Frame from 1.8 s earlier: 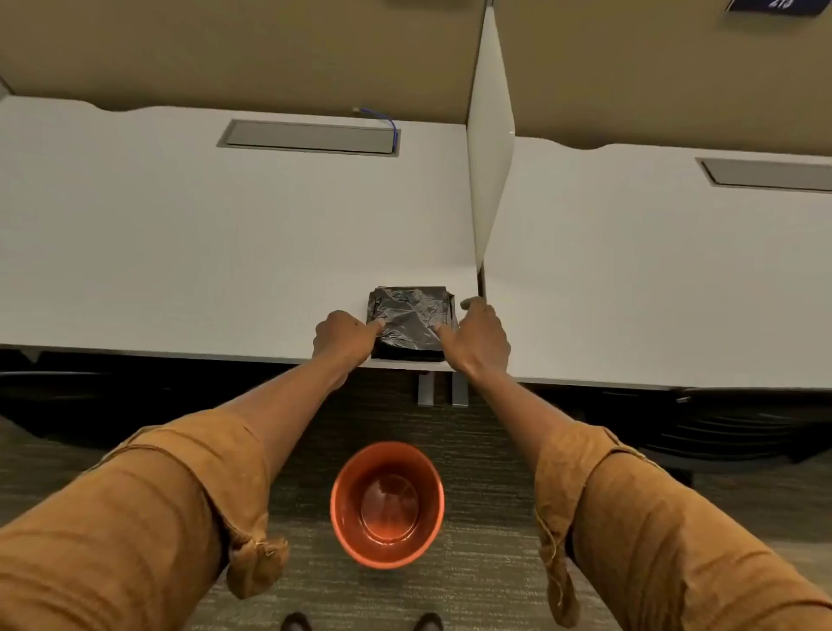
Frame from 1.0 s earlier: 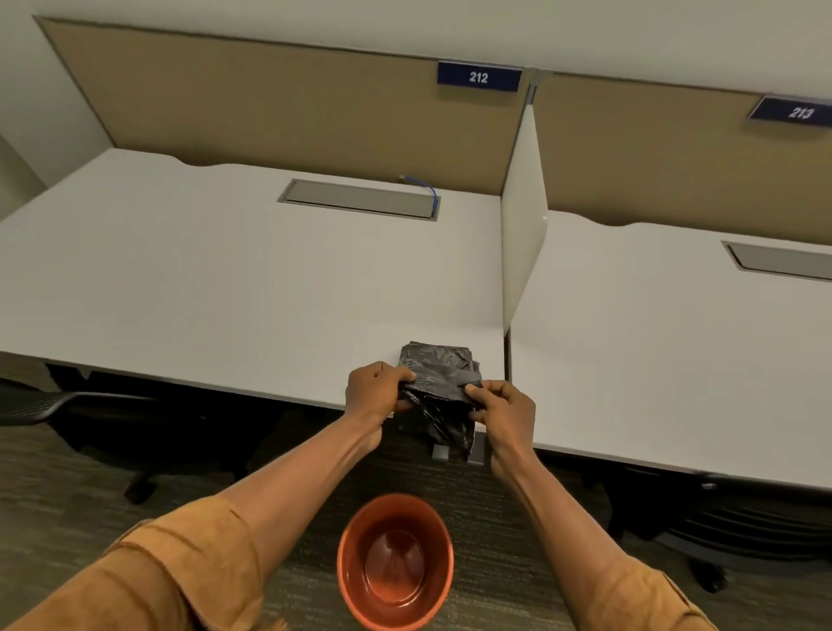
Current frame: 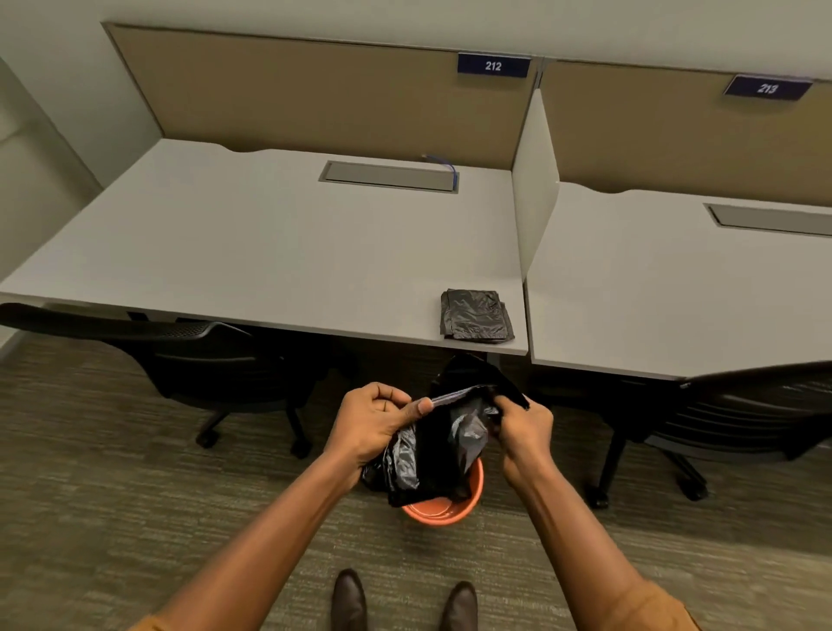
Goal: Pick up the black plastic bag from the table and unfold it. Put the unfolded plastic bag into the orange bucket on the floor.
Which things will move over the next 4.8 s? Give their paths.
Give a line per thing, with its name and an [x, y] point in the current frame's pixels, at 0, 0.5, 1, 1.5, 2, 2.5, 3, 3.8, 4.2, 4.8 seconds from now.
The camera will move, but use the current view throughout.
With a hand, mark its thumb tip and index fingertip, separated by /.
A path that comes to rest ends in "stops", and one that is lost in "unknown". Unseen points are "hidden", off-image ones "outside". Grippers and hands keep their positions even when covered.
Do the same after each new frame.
black plastic bag: [435, 442] [415, 445] [410, 455] [425, 442] [448, 451] [453, 445] [446, 452] [436, 461] [427, 468] [431, 496]
left hand: [431, 403]/[408, 407] [391, 405]/[401, 417] [348, 419]/[357, 426] [345, 392]/[345, 416] [359, 388]/[371, 401] [369, 411]/[384, 426] [359, 427]/[373, 439] [357, 436]/[369, 445] [353, 460]/[364, 466] [369, 485]/[379, 497]
right hand: [490, 402]/[486, 399] [430, 400]/[474, 396] [479, 429]/[468, 420] [479, 410]/[481, 415] [530, 438]/[525, 426] [501, 463]/[508, 460] [528, 446]/[526, 460] [515, 438]/[506, 469] [501, 457]/[500, 482] [495, 492]/[490, 514]

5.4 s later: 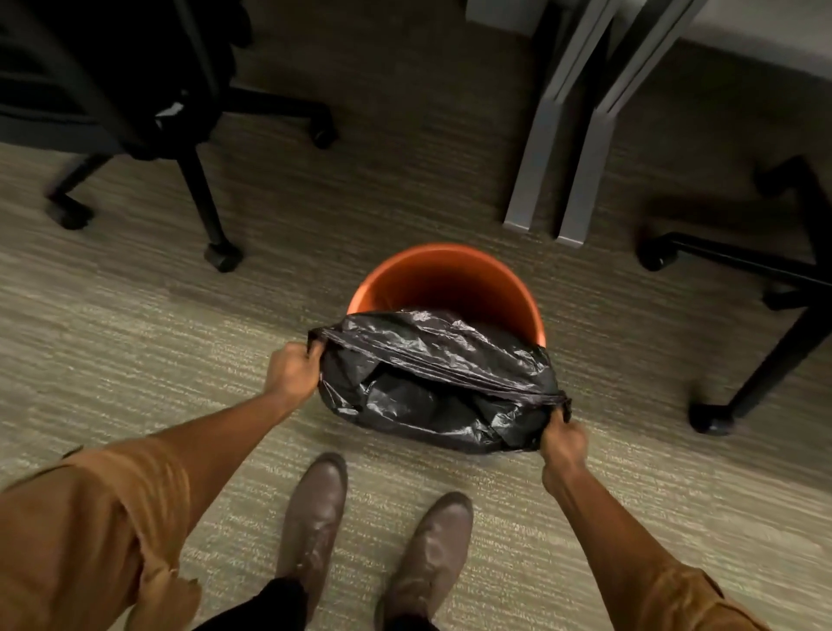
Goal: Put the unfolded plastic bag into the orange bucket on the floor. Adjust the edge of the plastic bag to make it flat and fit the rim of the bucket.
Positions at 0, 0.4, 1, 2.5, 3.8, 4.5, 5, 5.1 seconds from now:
black plastic bag: [439, 381] [445, 365] [441, 364] [443, 349] [441, 347] [444, 346] stops
left hand: [317, 340]/[309, 377] [334, 295]/[332, 315] [347, 280]/[354, 276] [406, 230]/[394, 258] [408, 292]/[366, 304] [430, 366]/[421, 337] [406, 384]/[398, 315] [398, 390]/[398, 311]
right hand: [553, 403]/[539, 424] [554, 378]/[563, 382] [556, 339]/[561, 330] [520, 297]/[525, 308] [501, 330]/[540, 328] [468, 352]/[466, 314] [468, 384]/[464, 323] [472, 388]/[468, 319]

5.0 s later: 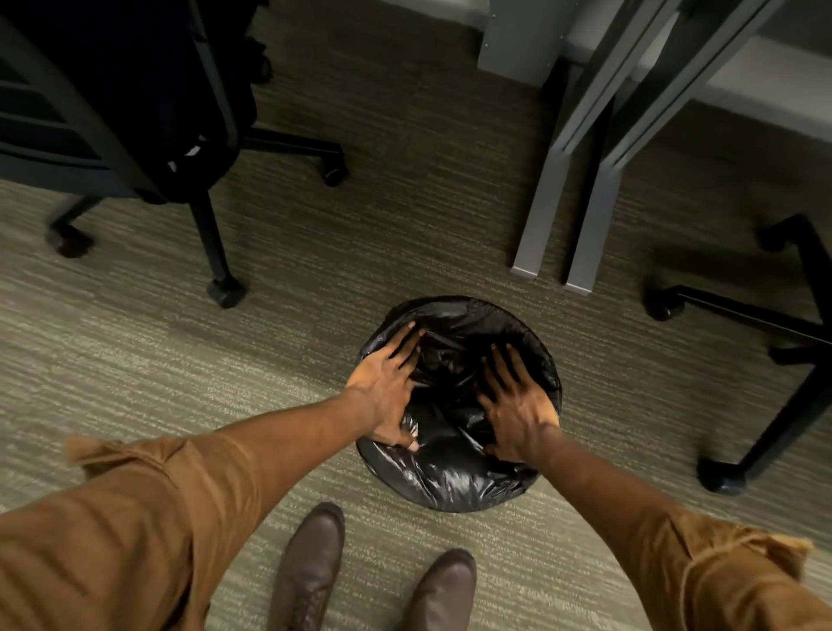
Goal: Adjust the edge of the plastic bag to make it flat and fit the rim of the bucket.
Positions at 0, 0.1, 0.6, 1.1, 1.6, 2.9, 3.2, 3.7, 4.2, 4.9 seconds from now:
left hand: [415, 442]/[407, 365] [407, 448]/[407, 361] [438, 435]/[420, 379] [424, 477]/[407, 412] [464, 505]/[427, 447] [380, 417]/[367, 426] [398, 406]/[381, 354] [385, 345]/[393, 306] [382, 349]/[386, 320] [386, 346]/[378, 333]
right hand: [479, 443]/[475, 376] [483, 447]/[479, 371] [449, 432]/[461, 394] [458, 466]/[465, 419] [449, 431]/[438, 372] [486, 473]/[528, 466] [507, 441]/[557, 407] [443, 338]/[431, 296] [455, 320]/[438, 291] [493, 340]/[505, 326]

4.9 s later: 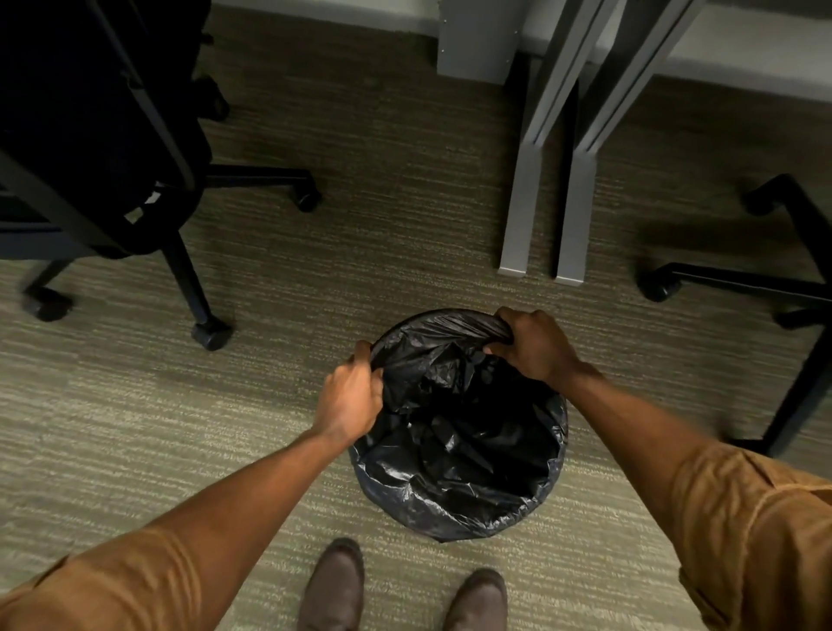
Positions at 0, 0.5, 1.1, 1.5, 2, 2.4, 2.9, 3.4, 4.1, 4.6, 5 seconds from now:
left hand: [375, 370]/[366, 357] [419, 377]/[402, 315] [440, 336]/[476, 300] [441, 351]/[399, 314] [406, 448]/[340, 468] [375, 469]/[365, 458] [385, 443]/[367, 477] [397, 496]/[400, 469] [322, 367]/[396, 390] [319, 361]/[363, 393] [360, 434]/[349, 436]
right hand: [486, 349]/[497, 331] [521, 360]/[557, 329] [532, 406]/[560, 385] [535, 414]/[599, 420] [488, 480]/[529, 508] [490, 502]/[520, 495] [485, 473]/[528, 492] [468, 517]/[495, 488] [464, 513]/[491, 487] [463, 499]/[497, 484] [506, 490]/[540, 496]

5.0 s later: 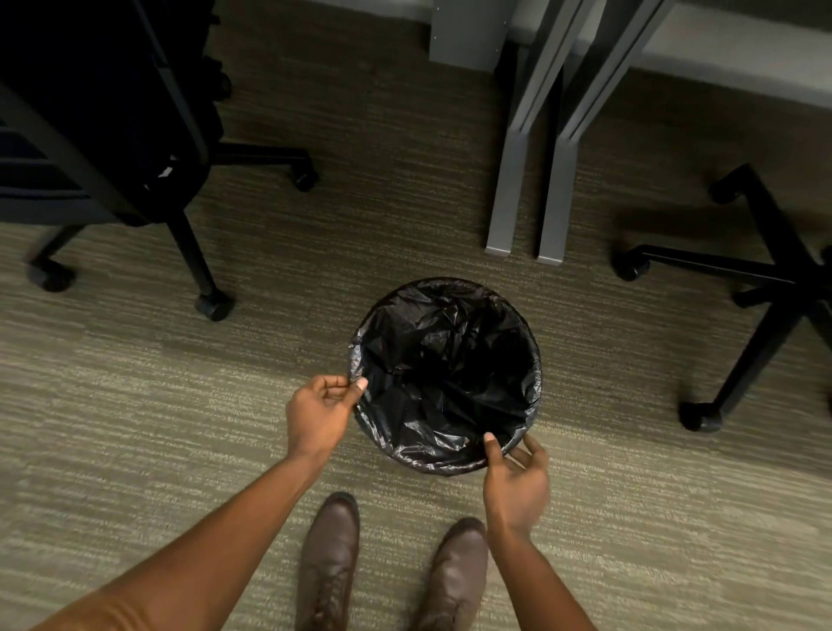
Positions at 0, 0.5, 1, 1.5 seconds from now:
black plastic bag: [445, 375] [445, 362] [460, 255] [467, 234]
orange bucket: [445, 375] [445, 361] [460, 258] [467, 237]
left hand: [361, 386]/[351, 389] [364, 376]/[354, 382] [383, 272]/[374, 286] [401, 254]/[391, 263]
right hand: [488, 434]/[517, 441] [496, 422]/[509, 419] [516, 310]/[527, 306] [522, 272]/[530, 272]

